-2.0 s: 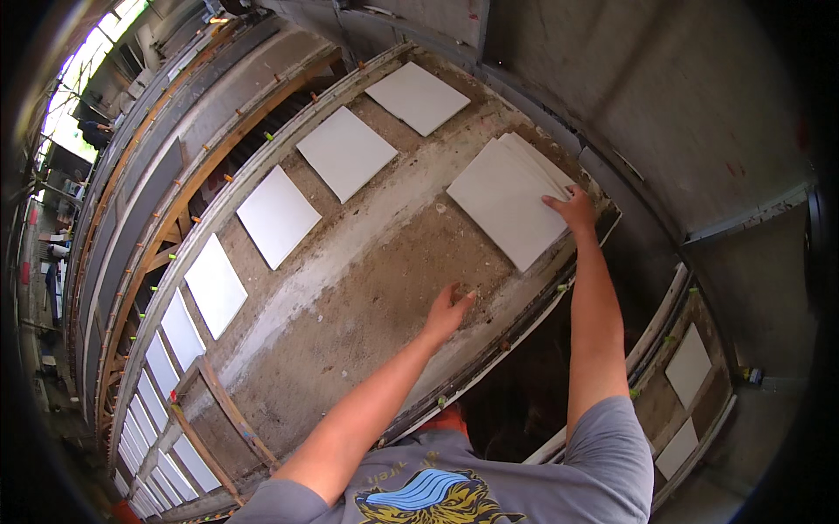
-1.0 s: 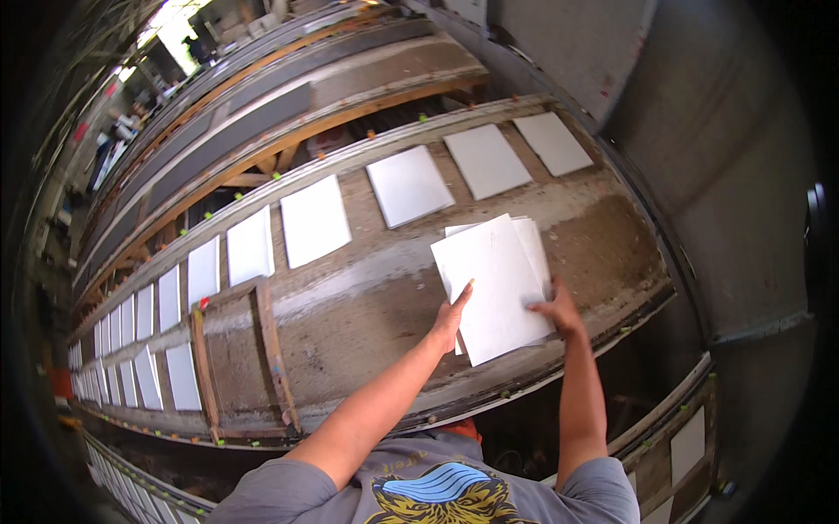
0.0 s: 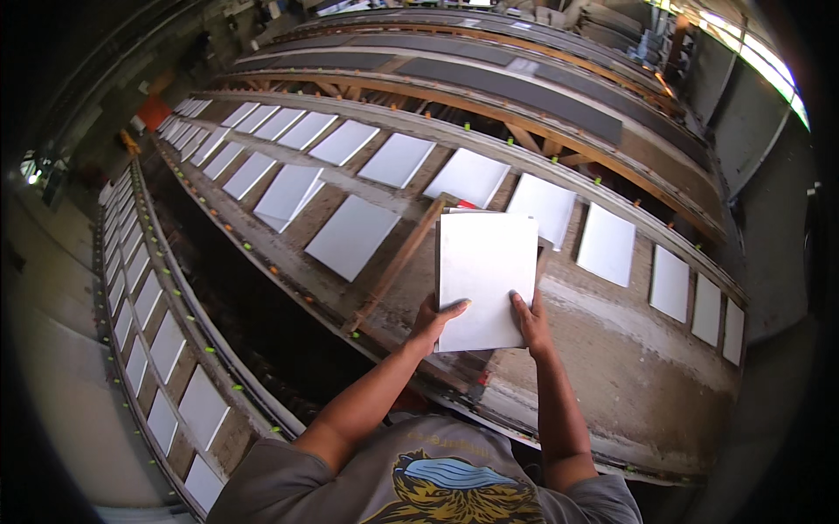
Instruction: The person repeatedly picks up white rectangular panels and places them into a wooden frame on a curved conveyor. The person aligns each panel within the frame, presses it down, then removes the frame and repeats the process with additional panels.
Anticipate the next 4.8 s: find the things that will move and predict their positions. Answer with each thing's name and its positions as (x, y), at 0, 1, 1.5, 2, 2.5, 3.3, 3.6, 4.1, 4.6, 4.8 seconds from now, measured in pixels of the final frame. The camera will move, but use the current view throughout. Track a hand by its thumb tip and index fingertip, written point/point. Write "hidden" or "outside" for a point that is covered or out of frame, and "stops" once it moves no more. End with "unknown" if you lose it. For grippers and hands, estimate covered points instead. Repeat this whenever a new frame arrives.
stack of white panels: (486, 280) (328, 214) (263, 190) (233, 184) (250, 179) stops
wooden frame with red tag: (433, 288) (433, 288) (433, 288) (433, 288) (433, 288) (433, 288) (433, 288) (445, 292) (466, 308) (463, 303)
white rectangular panel: (287, 193) (287, 193) (287, 193) (283, 190) (291, 194) (318, 189) (323, 201) (390, 215) (426, 266) (423, 266)
left hand: (468, 304)/(460, 290) (323, 242)/(325, 236) (262, 215)/(269, 217) (232, 201)/(234, 203) (246, 189)/(246, 198) (306, 222)/(313, 220) (316, 231)/(324, 225) (363, 230)/(372, 236) (387, 276)/(395, 272) (384, 276)/(393, 275)
right hand: (513, 296)/(521, 283) (364, 232)/(387, 226) (317, 202)/(330, 208) (298, 208)/(321, 206) (306, 211)/(325, 209) (338, 223)/(353, 230) (346, 231)/(358, 189) (463, 247)/(491, 240) (516, 336)/(535, 342) (506, 337)/(519, 345)

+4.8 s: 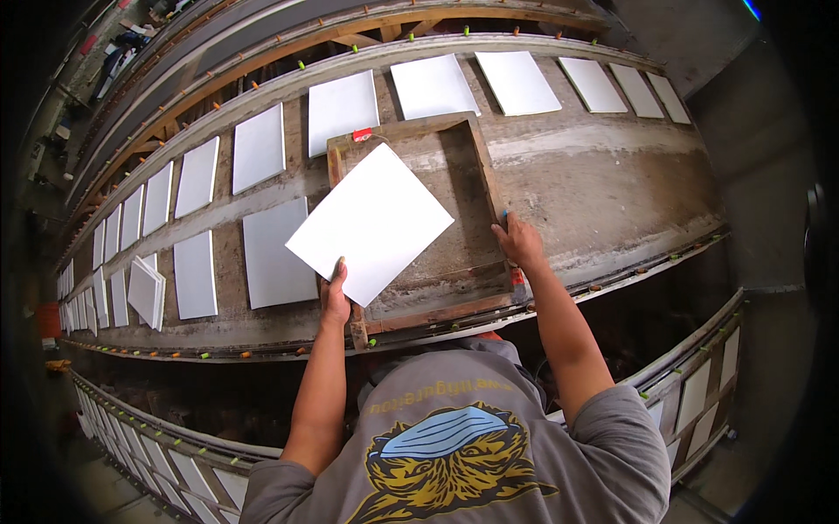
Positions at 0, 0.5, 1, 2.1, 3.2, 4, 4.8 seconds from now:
white rectangular panel: (370, 224) (401, 227) (428, 189) (410, 221) stops
left hand: (342, 264)/(347, 255) (366, 243)/(361, 227) (352, 242)/(335, 232) unknown
right hand: (495, 227)/(510, 224) (451, 215)/(469, 156) (464, 178)/(483, 152) (441, 210)/(461, 187) (440, 211)/(460, 189) stops

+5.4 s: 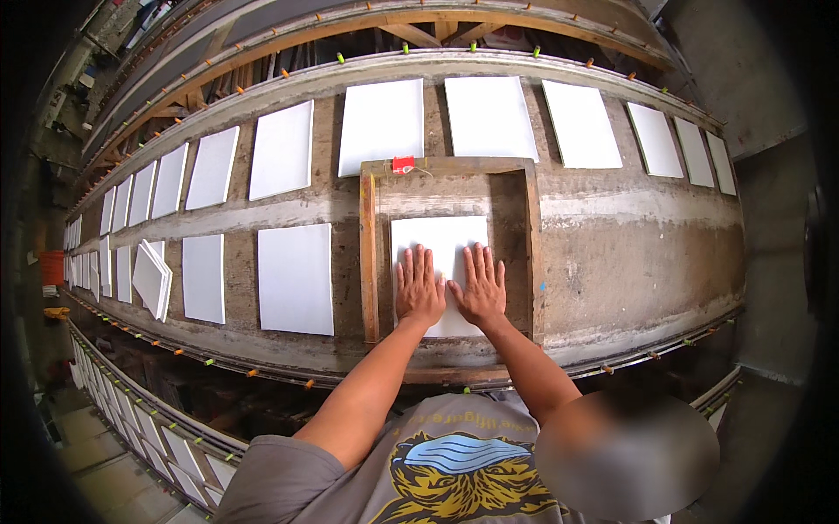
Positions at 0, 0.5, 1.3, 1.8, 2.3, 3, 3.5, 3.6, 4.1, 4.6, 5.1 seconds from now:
white rectangular panel: (212, 168) (212, 168) (212, 168) (212, 168) (212, 168) (212, 168) (212, 168) (212, 168) (211, 169) (177, 178) (174, 190)
white rectangular panel: (169, 181) (169, 181) (169, 181) (169, 181) (169, 181) (169, 181) (169, 181) (169, 181) (171, 182) (165, 193) (181, 195)
left hand: (441, 279)/(426, 249) (440, 276)/(426, 246) (443, 276)/(431, 248) (443, 283)/(431, 255) (446, 297)/(437, 268) (369, 278)/(359, 258) (230, 238)/(231, 236) (217, 233)/(218, 234) (181, 205)/(169, 211) (169, 198)/(177, 198) (156, 218)/(161, 217)
right hand: (452, 282)/(471, 248) (448, 237)/(464, 204) (449, 247)/(462, 215) (444, 257)/(458, 224) (451, 269)/(465, 240) (409, 252)/(425, 232) (249, 236)/(256, 214) (239, 217)/(255, 197) (243, 183)/(263, 176) (205, 187)/(217, 178) (201, 200)/(209, 187)

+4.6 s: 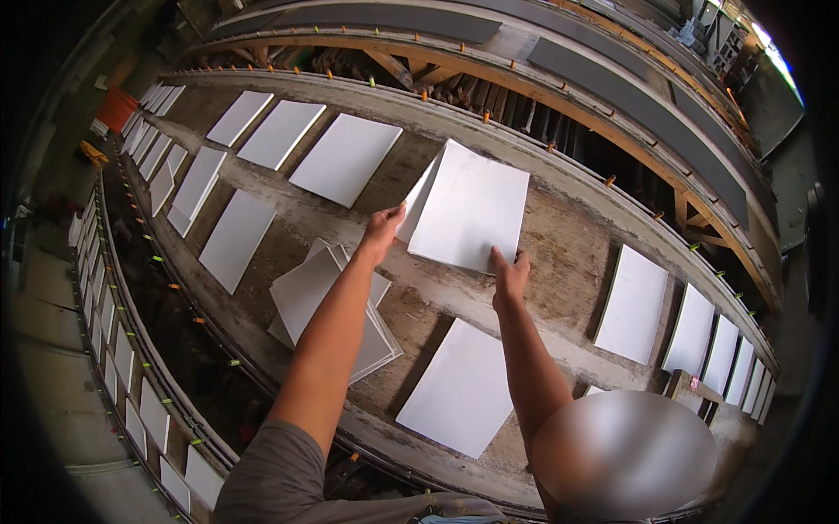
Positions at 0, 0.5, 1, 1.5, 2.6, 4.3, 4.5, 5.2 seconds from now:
wooden frame with red tag: (691, 400) (691, 400) (691, 400) (691, 400) (691, 400) (684, 441) (689, 440) (684, 448)
white rectangular panel: (472, 210) (465, 229) (473, 210) (541, 240) (648, 463) (699, 458) (701, 459) (692, 461)
white rectangular panel: (422, 206) (464, 240) (462, 225) (513, 249) (649, 467) (705, 469) (705, 469) (697, 468)
white rectangular panel: (345, 159) (345, 158) (376, 145) (466, 246) (650, 466) (699, 463) (699, 465) (691, 465)
left hand: (404, 206)/(409, 211) (331, 197)/(343, 203) (380, 186)/(380, 181) (494, 327)/(474, 283) (607, 459)/(607, 454) (669, 473)/(667, 459) (677, 471)/(674, 458) (669, 472)/(665, 458)
right hand: (493, 249)/(507, 245) (483, 265)/(496, 252) (493, 262)/(497, 250) (537, 293)/(540, 275) (678, 453)/(682, 442) (705, 459)/(716, 447) (704, 461)/(715, 449) (698, 461)/(709, 450)

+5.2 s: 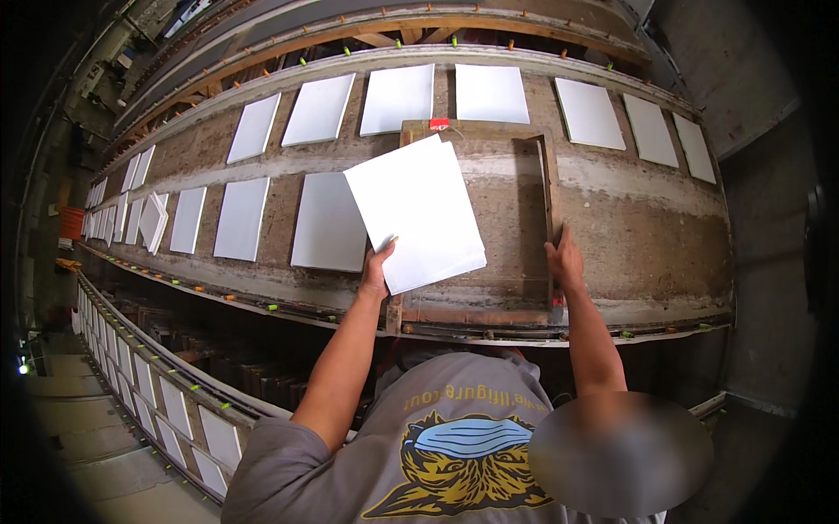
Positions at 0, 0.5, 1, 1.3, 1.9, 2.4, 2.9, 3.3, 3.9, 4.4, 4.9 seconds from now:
white rectangular panel: (414, 215) (421, 220) (423, 225) (423, 224) (424, 223) (425, 223) (388, 215) (478, 158) (506, 167) (510, 194) (513, 173)
white rectangular panel: (419, 219) (426, 224) (428, 229) (429, 228) (429, 229) (429, 228) (390, 223) (359, 221) (346, 224) (379, 202) (388, 205)
white rectangular panel: (422, 221) (429, 227) (431, 232) (431, 231) (431, 232) (432, 231) (392, 226) (362, 224) (351, 226) (385, 203) (392, 206)
left hand: (391, 243)/(401, 235) (400, 248)/(406, 241) (402, 251)/(406, 245) (406, 251)/(407, 244) (404, 249)/(407, 242) (402, 247)/(406, 239) (355, 246)/(373, 234) (336, 250)/(353, 237) (325, 254)/(345, 241) (346, 233)/(363, 223) (356, 234)/(371, 224)
right hand: (549, 245)/(566, 224) (547, 249)/(566, 229) (547, 249)/(565, 229) (547, 247)/(566, 230) (548, 252)/(565, 236) (529, 241)/(548, 218) (431, 234)/(461, 216) (517, 188)/(522, 181) (554, 191)/(561, 184) (491, 176)/(486, 160) (561, 163)/(565, 132)

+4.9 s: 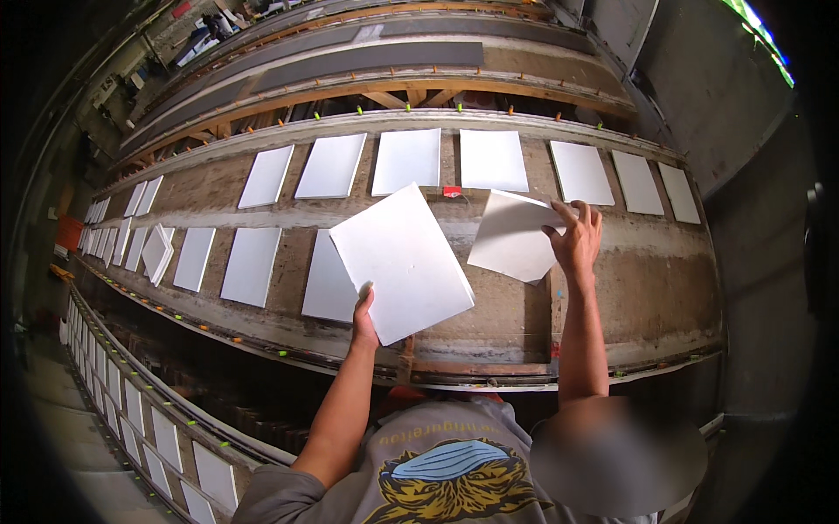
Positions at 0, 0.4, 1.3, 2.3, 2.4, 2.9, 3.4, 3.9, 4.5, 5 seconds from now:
white rectangular panel: (515, 236) (519, 241) (480, 277) (472, 284) stops
white rectangular panel: (400, 263) (389, 269) (364, 285) (374, 289) (375, 288) (375, 290) (378, 290) (390, 288) (404, 298) (401, 298)
white rectangular panel: (404, 265) (394, 270) (369, 285) (379, 289) (380, 288) (380, 291) (383, 291) (394, 288) (409, 299) (404, 298)
left hand: (369, 289)/(382, 281) (360, 294)/(373, 285) (338, 309)/(353, 301) (346, 311)/(362, 304) (347, 311)/(363, 304) (348, 311)/(363, 305) (350, 311)/(365, 306) (360, 308)/(376, 302) (375, 318)/(387, 313) (365, 318)/(379, 311)
right hand: (558, 226)/(562, 197) (550, 240)/(576, 229) (506, 276)/(526, 256) (499, 282)/(518, 263) (499, 282)/(519, 264) (497, 286)/(518, 272) (498, 286)/(518, 274) (459, 305)/(470, 274) (452, 287)/(455, 261) (452, 269)/(457, 245)

